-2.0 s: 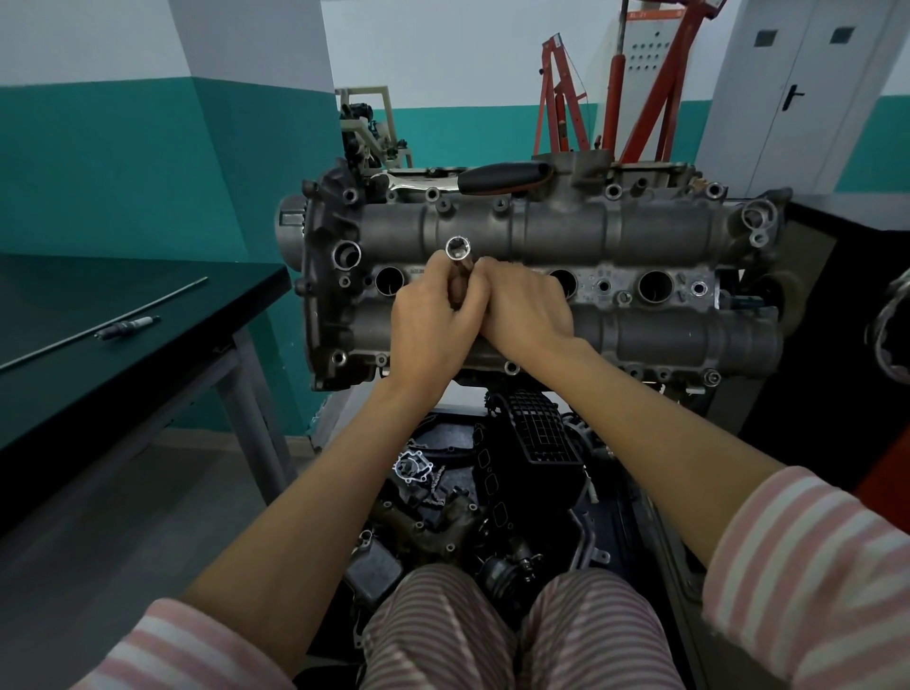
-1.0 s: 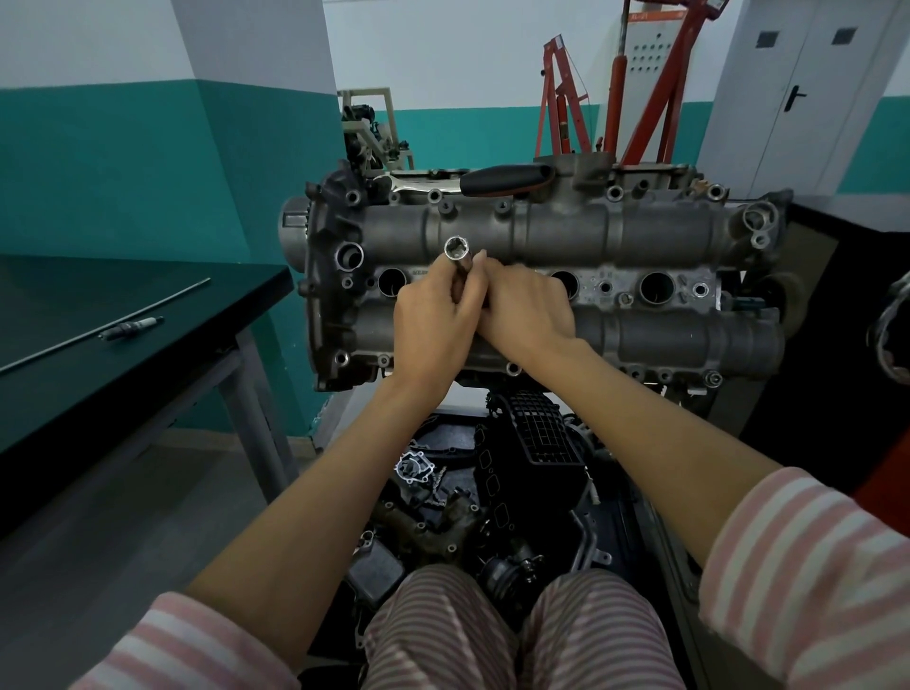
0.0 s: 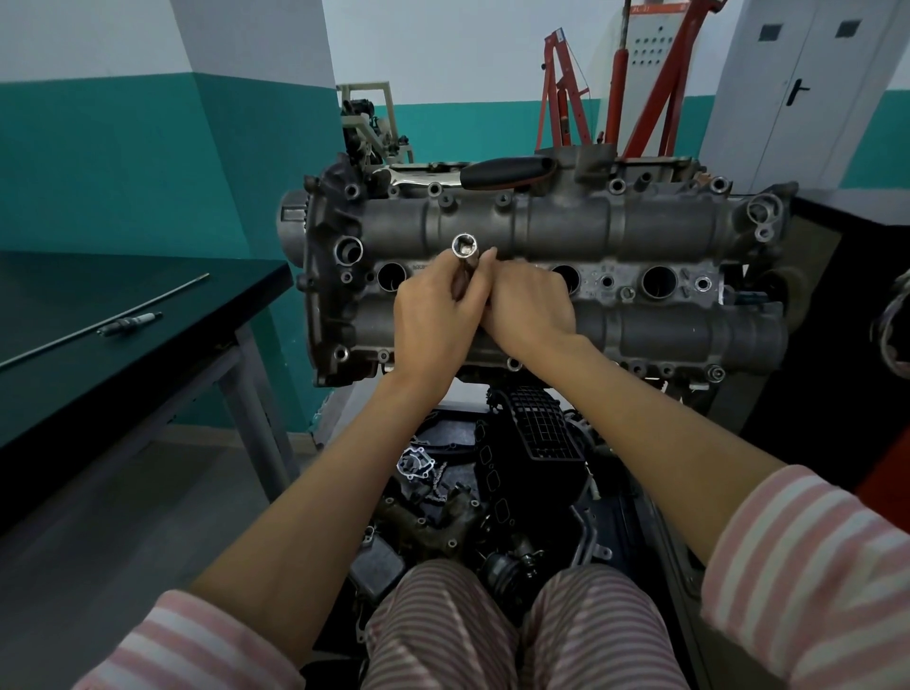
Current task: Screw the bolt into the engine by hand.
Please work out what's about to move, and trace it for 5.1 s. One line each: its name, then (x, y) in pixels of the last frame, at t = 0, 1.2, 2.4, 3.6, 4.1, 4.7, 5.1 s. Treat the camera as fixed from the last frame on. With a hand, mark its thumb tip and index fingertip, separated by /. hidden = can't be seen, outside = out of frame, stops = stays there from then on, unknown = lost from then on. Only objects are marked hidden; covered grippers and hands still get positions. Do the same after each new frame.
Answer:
left hand: (488, 252)/(470, 294) (480, 253)/(469, 295) (485, 259)/(471, 283) (483, 249)/(471, 286) (481, 255)/(465, 270) (488, 253)/(474, 293) (478, 257)/(469, 278)
right hand: (476, 272)/(486, 290) (465, 275)/(486, 266) (477, 272)/(487, 272) (468, 271)/(483, 284) (473, 271)/(484, 278) (483, 270)/(492, 298) (473, 269)/(488, 277)

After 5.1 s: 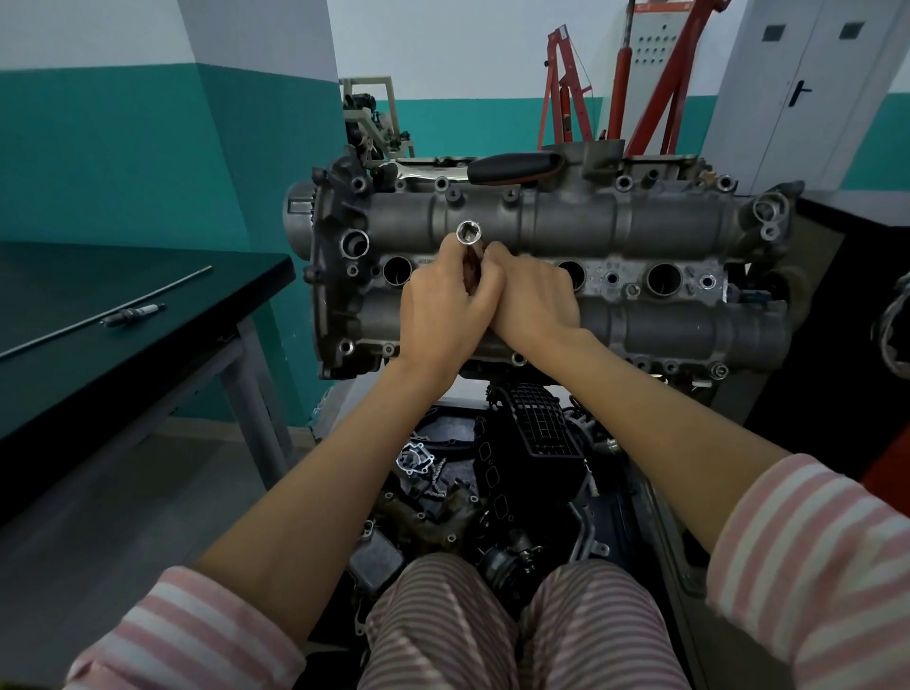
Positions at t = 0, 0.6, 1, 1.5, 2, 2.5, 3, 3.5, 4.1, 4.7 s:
left hand: (485, 252)/(475, 273) (493, 252)/(474, 270) (497, 242)/(483, 287) (487, 254)/(477, 282) (494, 253)/(479, 290) (491, 247)/(471, 294) (492, 250)/(484, 280) (498, 248)/(482, 291) (497, 245)/(467, 299) (494, 243)/(473, 295)

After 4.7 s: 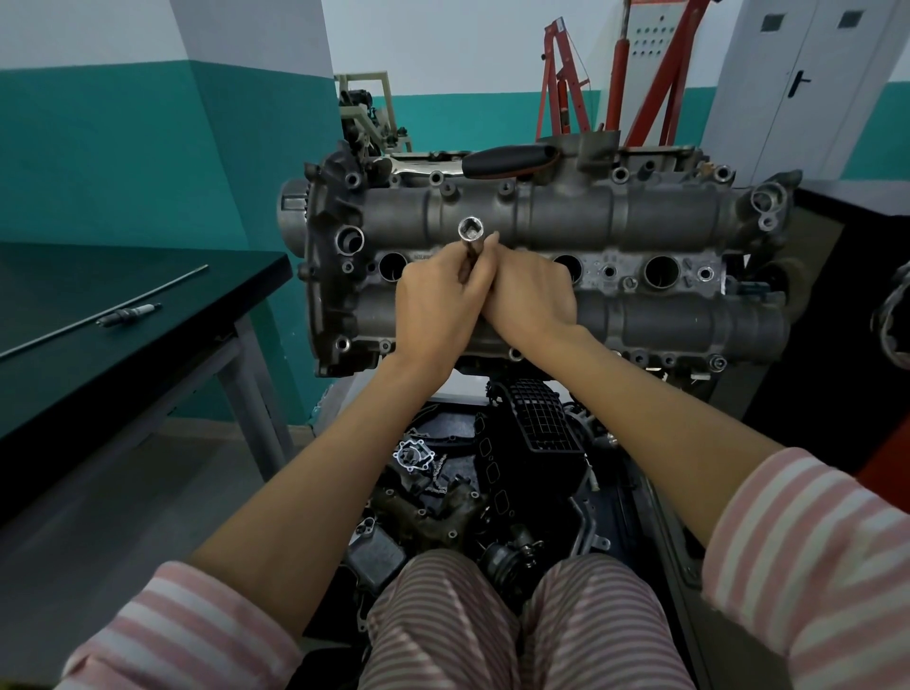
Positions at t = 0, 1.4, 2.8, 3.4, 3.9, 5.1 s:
left hand: (489, 236)/(469, 290) (489, 236)/(464, 290) (492, 240)/(475, 274) (489, 249)/(463, 269) (485, 253)/(466, 266) (430, 202)/(466, 185)
right hand: (477, 259)/(486, 268) (473, 259)/(488, 264) (482, 259)/(487, 272) (468, 264)/(481, 264) (471, 270)/(479, 235) (490, 186)/(501, 168)

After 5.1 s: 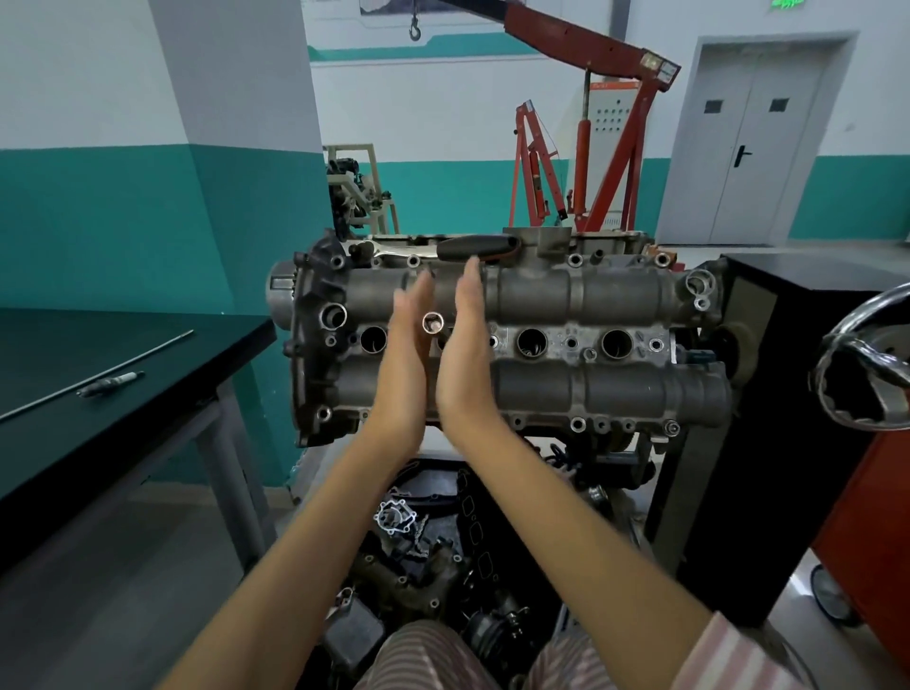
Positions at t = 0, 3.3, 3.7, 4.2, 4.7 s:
left hand: (406, 291)/(439, 273) (461, 330)/(453, 332) (456, 334)/(455, 335) (456, 337)/(453, 329) (459, 328)/(439, 332)
right hand: (458, 279)/(470, 259) (455, 331)/(463, 311) (452, 344)/(456, 330) (449, 344)/(459, 335) (450, 344)/(462, 338)

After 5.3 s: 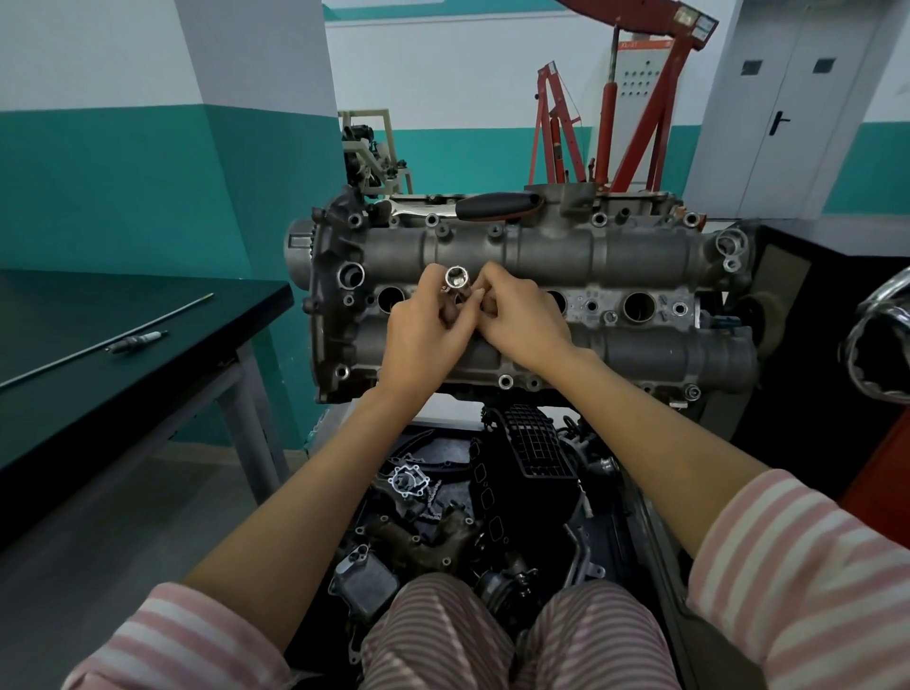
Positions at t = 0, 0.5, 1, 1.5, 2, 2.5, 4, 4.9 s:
left hand: (476, 290)/(454, 294) (477, 291)/(451, 300) (474, 290)/(450, 299) (470, 285)/(456, 289) (468, 286)/(456, 291) (471, 288)/(459, 291) (470, 291)/(465, 277) (478, 284)/(454, 293)
right hand: (468, 303)/(478, 296) (460, 305)/(471, 290) (458, 304)/(466, 281) (462, 302)/(464, 275) (463, 301)/(463, 274) (470, 300)/(464, 280) (468, 293)/(473, 286) (467, 299)/(476, 290)

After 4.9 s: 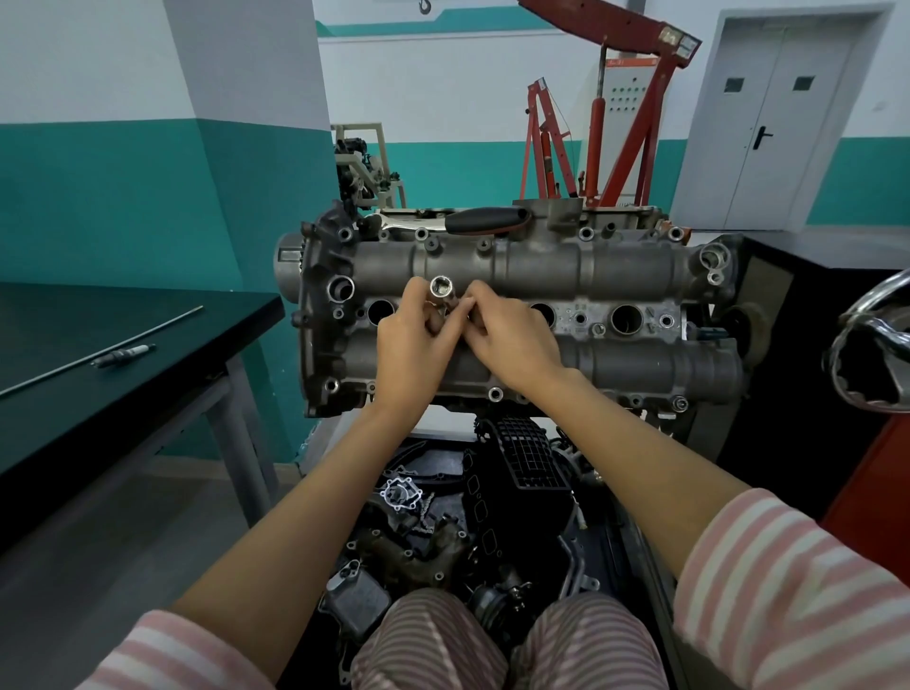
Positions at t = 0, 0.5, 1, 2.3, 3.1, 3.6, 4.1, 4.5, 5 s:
left hand: (467, 298)/(444, 307) (467, 299)/(439, 310) (465, 299)/(441, 310) (459, 305)/(452, 286) (466, 300)/(442, 310) (466, 301)/(442, 315) (466, 302)/(447, 307) stops
right hand: (457, 312)/(466, 303) (451, 317)/(462, 299) (449, 316)/(453, 288) (459, 309)/(464, 301) (453, 314)/(458, 293) (451, 316)/(453, 288) (460, 311)/(461, 302) (449, 315)/(458, 293) (458, 314)/(452, 290)

